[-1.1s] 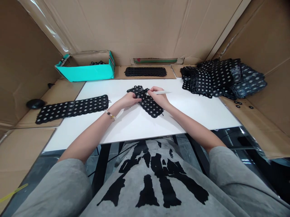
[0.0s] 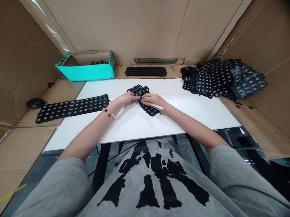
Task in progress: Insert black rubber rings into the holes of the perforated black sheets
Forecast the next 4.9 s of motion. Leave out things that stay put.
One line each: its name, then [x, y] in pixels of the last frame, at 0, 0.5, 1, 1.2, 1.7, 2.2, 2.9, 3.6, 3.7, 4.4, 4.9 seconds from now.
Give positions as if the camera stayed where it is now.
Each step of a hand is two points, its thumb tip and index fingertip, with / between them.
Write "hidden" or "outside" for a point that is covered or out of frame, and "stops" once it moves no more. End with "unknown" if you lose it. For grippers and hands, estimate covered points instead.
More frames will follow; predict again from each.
white pen-shaped tool: [153, 105] [151, 105] [153, 104] [156, 101] [154, 104] [150, 105] [153, 105] [149, 107] stops
left hand: [141, 98]/[134, 99] [142, 98]/[134, 98] [141, 98]/[137, 98] [142, 97]/[136, 96] [142, 97]/[135, 96] [143, 98]/[135, 96] [141, 101]/[140, 95] [142, 101]/[138, 96] [142, 101]/[138, 96] [137, 103]/[133, 100] [141, 102]/[134, 99]

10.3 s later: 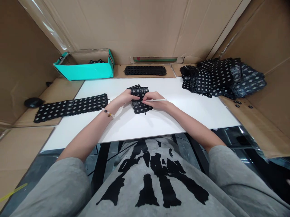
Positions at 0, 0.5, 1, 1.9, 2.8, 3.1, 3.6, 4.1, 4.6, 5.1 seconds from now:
white pen-shaped tool: [155, 100] [155, 102] [154, 104] [153, 105] [151, 104] [152, 102] [153, 104] [149, 106] [147, 106] [154, 100]
left hand: [141, 99]/[140, 96] [141, 103]/[140, 98] [142, 101]/[140, 96] [141, 98]/[139, 94] [142, 99]/[137, 95] [139, 100]/[134, 99] [140, 99]/[133, 97] [138, 99]/[134, 98] [138, 99]/[132, 96] [138, 97]/[135, 97]

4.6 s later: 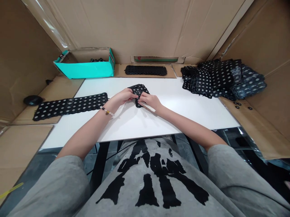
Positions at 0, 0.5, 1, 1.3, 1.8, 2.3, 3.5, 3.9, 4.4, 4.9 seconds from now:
white pen-shaped tool: [147, 106] [154, 100] [154, 102] [155, 104] [152, 107] [152, 106] [159, 94] [157, 100] [154, 105] [154, 105]
left hand: [139, 98]/[132, 95] [139, 96]/[135, 97] [140, 104]/[136, 98] [140, 101]/[137, 98] [141, 98]/[137, 95] [141, 97]/[134, 96] [143, 90]/[140, 90] [143, 92]/[141, 91] stops
right hand: [139, 102]/[140, 103] [142, 102]/[144, 102] [143, 103]/[144, 104] [142, 103]/[143, 104] [141, 101]/[142, 103] [141, 102]/[141, 104] [143, 92]/[146, 94] [142, 96]/[144, 97] [141, 98]/[143, 101] [140, 99]/[144, 101]

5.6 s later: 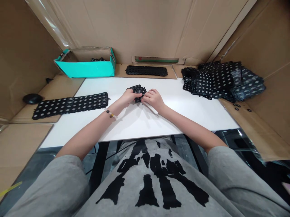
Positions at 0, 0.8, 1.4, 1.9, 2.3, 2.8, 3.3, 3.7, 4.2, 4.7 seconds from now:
white pen-shaped tool: [150, 107] [159, 93] [165, 91] [163, 93] [162, 94] [159, 95] [165, 91] [164, 91] [163, 91] [158, 94]
left hand: [143, 96]/[137, 95] [143, 89]/[139, 88] [146, 92]/[143, 91] [146, 90]/[143, 90] [145, 90]/[143, 90] [146, 90]/[144, 92] [145, 91]/[141, 94] stops
right hand: [141, 98]/[142, 102] [144, 89]/[148, 93] [148, 86]/[153, 91] [147, 87]/[152, 92] [146, 88]/[151, 93] [146, 90]/[150, 94] [149, 84]/[154, 90] [147, 86]/[153, 91] [146, 87]/[152, 92] [145, 91]/[149, 95]

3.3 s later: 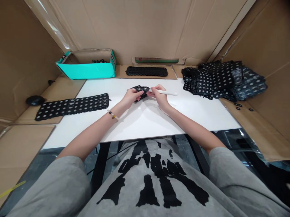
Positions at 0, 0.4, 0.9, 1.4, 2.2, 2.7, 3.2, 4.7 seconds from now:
black perforated rubber sheet: [141, 91] [141, 92] [141, 91] [141, 90] [143, 87] [148, 91] [143, 91] [133, 104]
white pen-shaped tool: [165, 92] [164, 92] [163, 92] [158, 95] [171, 89] stops
left hand: [145, 92]/[142, 94] [146, 91]/[142, 95] [146, 91]/[142, 95] [146, 93]/[142, 96] [147, 88]/[143, 94] [136, 80]/[140, 81] [133, 79]/[128, 86] [145, 94]/[145, 91]
right hand: [149, 85]/[154, 90] [147, 87]/[153, 92] [147, 88]/[152, 92] [146, 92]/[149, 95] [149, 86]/[148, 91] [159, 85]/[157, 87] [158, 84]/[157, 85] [149, 95]/[148, 96]

